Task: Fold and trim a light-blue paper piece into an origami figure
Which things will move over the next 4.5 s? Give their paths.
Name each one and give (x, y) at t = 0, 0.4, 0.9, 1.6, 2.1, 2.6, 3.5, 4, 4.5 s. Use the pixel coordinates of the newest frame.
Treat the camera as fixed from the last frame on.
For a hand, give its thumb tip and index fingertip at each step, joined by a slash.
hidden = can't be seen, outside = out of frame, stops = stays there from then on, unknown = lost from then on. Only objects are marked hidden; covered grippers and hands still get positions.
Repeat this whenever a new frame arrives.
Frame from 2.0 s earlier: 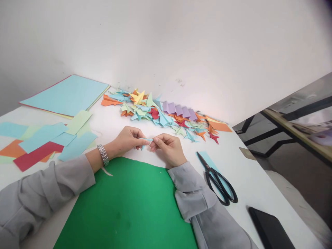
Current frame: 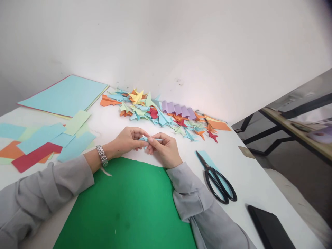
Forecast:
light-blue folded paper figure: (145, 139) (146, 133) (146, 136) (145, 135) (145, 136) (144, 135) (144, 140) (143, 130) (151, 126)
left hand: (150, 144)/(148, 138) (149, 137)/(144, 133) (150, 138)/(146, 136) (150, 138)/(147, 136) (149, 139)/(145, 138) (148, 137)/(145, 135) (150, 139)/(144, 137) (143, 124)/(137, 126) (152, 122)/(146, 125)
right hand: (148, 138)/(150, 141) (144, 141)/(145, 147) (150, 140)/(151, 145) (148, 138)/(149, 141) (147, 140)/(149, 142) (147, 139)/(150, 142) (147, 136)/(150, 146) (142, 133)/(144, 132) (152, 127)/(152, 131)

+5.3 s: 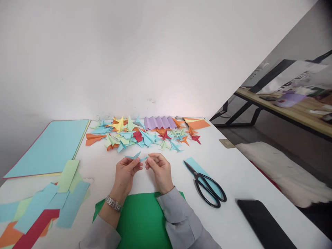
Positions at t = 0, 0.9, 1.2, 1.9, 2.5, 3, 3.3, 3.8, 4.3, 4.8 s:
left hand: (141, 158)/(138, 161) (143, 160)/(139, 163) (141, 159)/(136, 162) (140, 158)/(136, 161) (141, 158)/(137, 162) (140, 157)/(135, 160) (138, 156)/(131, 159) (139, 157)/(134, 158) (143, 160)/(139, 158) (142, 159)/(139, 158)
right hand: (148, 158)/(148, 157) (149, 158)/(150, 160) (152, 155)/(152, 158) (150, 156)/(151, 160) (151, 155)/(151, 161) (144, 161)/(147, 162) (142, 164)/(142, 166) (151, 157)/(151, 164) (151, 155)/(151, 164) (147, 160)/(148, 161)

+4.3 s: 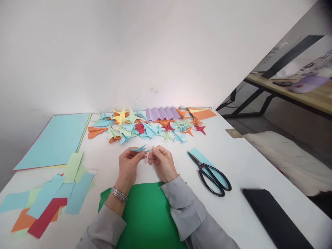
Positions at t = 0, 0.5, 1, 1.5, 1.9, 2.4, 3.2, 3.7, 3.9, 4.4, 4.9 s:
light-blue folded paper figure: (141, 149) (140, 149) (141, 150) (141, 150) (139, 149) (140, 149) (142, 150) (144, 156) (145, 156) (143, 153) (142, 153)
left hand: (146, 151)/(141, 149) (144, 151)/(141, 149) (145, 152)/(141, 154) (145, 152)/(140, 156) (143, 150)/(138, 154) (144, 151)/(139, 155) (146, 152)/(142, 153) (147, 156)/(146, 153) (148, 156)/(146, 155) (147, 155)/(144, 152) (146, 155)/(142, 151)
right hand: (153, 147)/(154, 155) (149, 151)/(150, 153) (147, 155)/(147, 154) (146, 155)/(147, 155) (144, 157)/(146, 153) (150, 151)/(147, 156) (149, 151)/(148, 154) (151, 150)/(153, 154) (151, 150)/(154, 155) (153, 148)/(155, 146) (146, 155)/(147, 151)

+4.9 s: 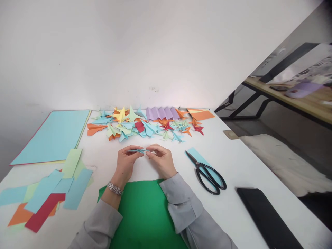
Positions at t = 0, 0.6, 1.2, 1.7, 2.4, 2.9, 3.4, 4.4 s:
right hand: (145, 153)/(146, 150) (145, 152)/(145, 149) (144, 152)/(145, 150) (145, 153)/(146, 152) (145, 152)/(146, 152) (153, 145)/(152, 142) (152, 144)/(151, 147) (150, 147)/(147, 149)

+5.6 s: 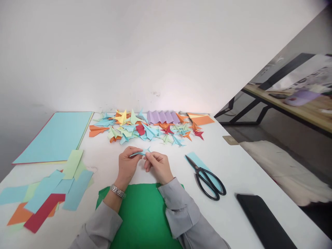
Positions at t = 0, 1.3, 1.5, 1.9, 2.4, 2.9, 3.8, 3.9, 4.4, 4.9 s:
right hand: (147, 152)/(144, 160) (145, 154)/(145, 153) (145, 154)/(144, 153) (146, 154)/(147, 157) (143, 156)/(146, 160) (149, 152)/(150, 160) (147, 156)/(144, 154) (147, 156)/(144, 152) (149, 155)/(143, 152) (150, 157)/(145, 158)

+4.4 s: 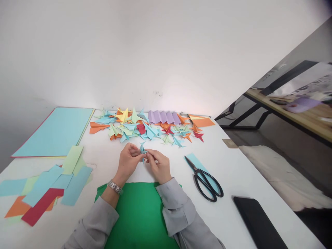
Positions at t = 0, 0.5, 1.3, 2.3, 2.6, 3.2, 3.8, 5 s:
black scissors: (201, 177) (201, 177) (201, 177) (198, 176) (188, 180) (160, 195) (153, 191) (155, 191)
left hand: (147, 154)/(137, 150) (145, 155)/(139, 151) (144, 154)/(138, 150) (147, 156)/(146, 147) (148, 156)/(147, 151) (146, 154)/(147, 151) (146, 156)/(149, 152) (147, 156)/(150, 153)
right hand: (149, 154)/(143, 151) (149, 156)/(145, 157) (150, 156)/(146, 155) (205, 185)/(203, 177) (188, 185)/(191, 177) (164, 185)/(154, 178) (151, 181)/(146, 178) (151, 182)/(148, 180)

